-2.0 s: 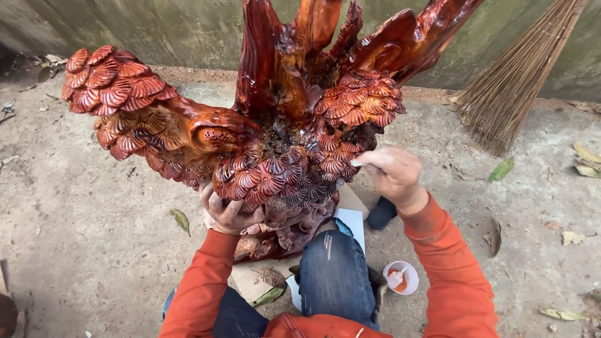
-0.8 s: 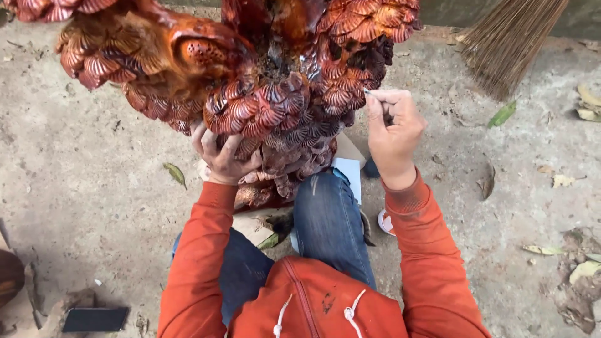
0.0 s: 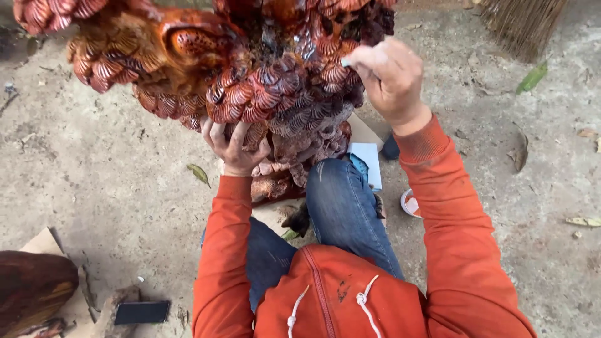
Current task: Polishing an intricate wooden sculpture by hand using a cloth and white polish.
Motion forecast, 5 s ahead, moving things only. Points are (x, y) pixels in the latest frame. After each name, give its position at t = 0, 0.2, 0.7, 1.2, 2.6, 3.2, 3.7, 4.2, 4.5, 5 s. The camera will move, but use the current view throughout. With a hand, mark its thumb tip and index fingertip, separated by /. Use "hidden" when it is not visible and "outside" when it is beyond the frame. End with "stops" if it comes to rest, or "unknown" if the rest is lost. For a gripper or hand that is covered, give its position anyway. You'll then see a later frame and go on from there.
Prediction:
small pale blue polishing cloth: (346, 62) (367, 57) (349, 61) (358, 62) (378, 59) (390, 58) (374, 56) (379, 70) (375, 65) (371, 58)
left hand: (264, 138)/(246, 121) (263, 139)/(245, 123) (263, 142)/(245, 134) stops
right hand: (359, 59)/(352, 59) (379, 57)/(373, 55) (357, 61)/(353, 59) (369, 66)/(363, 65) (388, 51)/(387, 56) (397, 61)/(397, 60) (382, 59)/(380, 56) (382, 70)/(378, 72) (384, 64)/(378, 64) (382, 55)/(377, 56)

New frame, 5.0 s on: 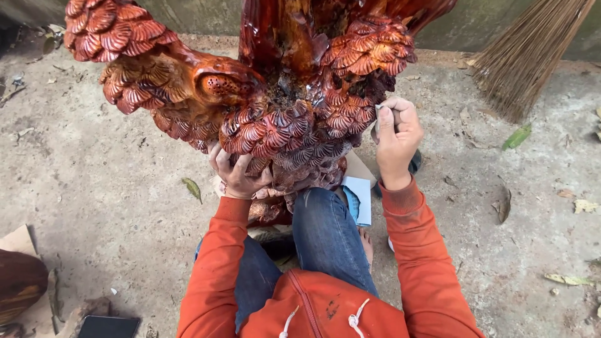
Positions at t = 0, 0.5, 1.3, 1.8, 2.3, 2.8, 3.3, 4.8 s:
small pale blue polishing cloth: (377, 108) (379, 126) (377, 118) (361, 124) (366, 116) (360, 124) (369, 119) (353, 109)
right hand: (388, 107)/(383, 107) (387, 123)/(384, 124) (382, 123)/(384, 117) (367, 130)/(366, 123) (372, 122)/(370, 115) (364, 127)/(364, 121) (377, 127)/(378, 120) (360, 113)/(361, 105)

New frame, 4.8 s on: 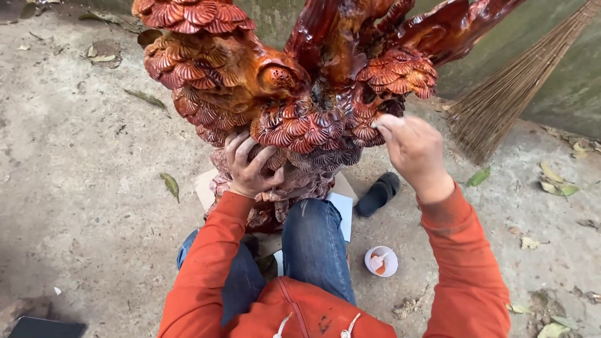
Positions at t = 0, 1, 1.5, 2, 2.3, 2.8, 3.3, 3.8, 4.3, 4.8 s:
small pale blue polishing cloth: (375, 124) (378, 122) (400, 127) (396, 124) (397, 124) (404, 114) (411, 135) (388, 128) (377, 138) (389, 129)
left hand: (284, 166)/(275, 149) (281, 170)/(272, 150) (281, 169)/(271, 151) (279, 169)/(267, 153) (278, 170)/(267, 153) (281, 170)/(268, 153) (274, 170)/(262, 155) (282, 172)/(267, 154) stops
right hand: (380, 128)/(382, 121) (383, 124)/(384, 121) (403, 130)/(402, 130) (401, 127)/(399, 124) (407, 129)/(400, 126) (412, 118)/(405, 115) (416, 136)/(413, 145) (392, 135)/(392, 132) (378, 141)/(377, 136) (393, 134)/(389, 130)

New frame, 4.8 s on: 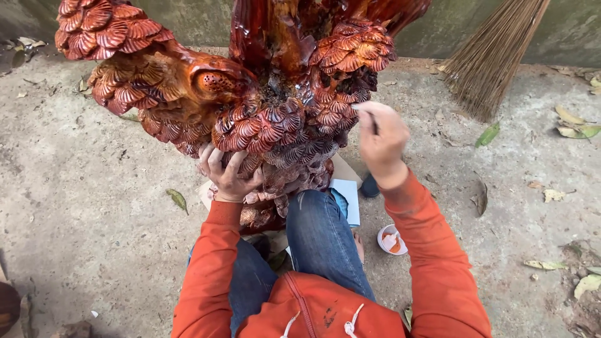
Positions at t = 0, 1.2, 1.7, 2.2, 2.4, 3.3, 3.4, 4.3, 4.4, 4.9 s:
small pale blue polishing cloth: (356, 106) (372, 106) (377, 79) (375, 79) (373, 74) (371, 85) (371, 88) (369, 93) (368, 110) (373, 82)
right hand: (361, 110)/(357, 107) (380, 105)/(376, 103) (383, 76)/(381, 82) (380, 81)/(381, 85) (378, 74)/(383, 83) (378, 84)/(378, 87) (380, 88)/(378, 89) (372, 88)/(372, 91) (373, 99)/(371, 104) (380, 82)/(376, 85)

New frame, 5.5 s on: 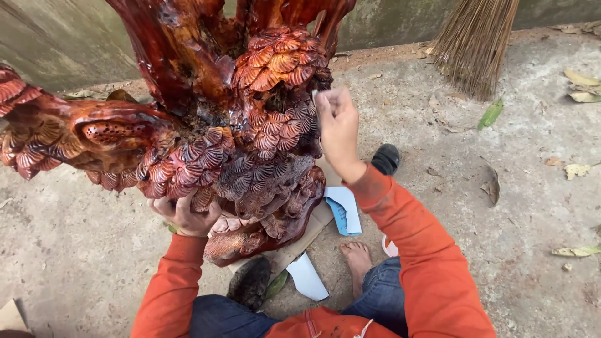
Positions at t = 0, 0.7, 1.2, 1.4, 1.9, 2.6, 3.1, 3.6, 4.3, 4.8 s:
small pale blue polishing cloth: (315, 96) (327, 98) (304, 83) (312, 85) hidden hidden hidden hidden (273, 114) (239, 113)
right hand: (324, 95)/(321, 97) (335, 93)/(331, 96) (309, 82)/(308, 84) (319, 82)/(315, 83) (308, 94)/(299, 93) (310, 92)/(300, 92) (302, 99)/(295, 101) (300, 106)/(293, 106) (293, 131)/(278, 121) (261, 124)/(249, 118)

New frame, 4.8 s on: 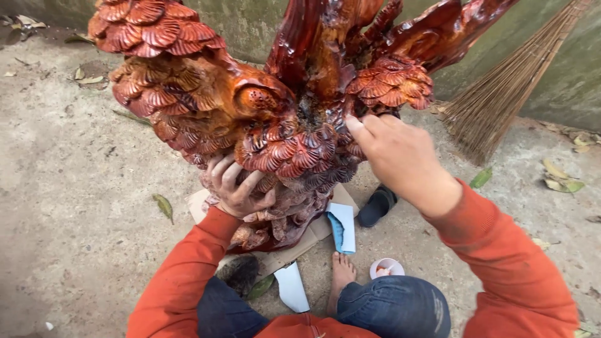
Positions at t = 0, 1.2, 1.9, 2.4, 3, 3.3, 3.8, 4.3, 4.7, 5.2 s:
small pale blue polishing cloth: (348, 118) (351, 154) (214, 166) (216, 162) (230, 157) (229, 152) (234, 166) (234, 145) (235, 154) (234, 157)
left hand: (277, 189)/(264, 172) (276, 194)/(266, 175) (206, 157)/(195, 140) (220, 167)/(215, 159) (227, 146)/(230, 147) (223, 145)/(228, 148) (227, 158)/(232, 161) (227, 141)/(233, 144) (227, 152)/(233, 156) (227, 152)/(231, 154)
right hand: (368, 134)/(355, 125) (363, 172)/(350, 158) (321, 166)/(321, 160) (295, 138)/(298, 128) (290, 141)/(283, 136) (292, 141)/(284, 136) (291, 142)/(286, 136) (293, 140)/(285, 135) (289, 144)/(282, 136) (292, 146)/(284, 138)

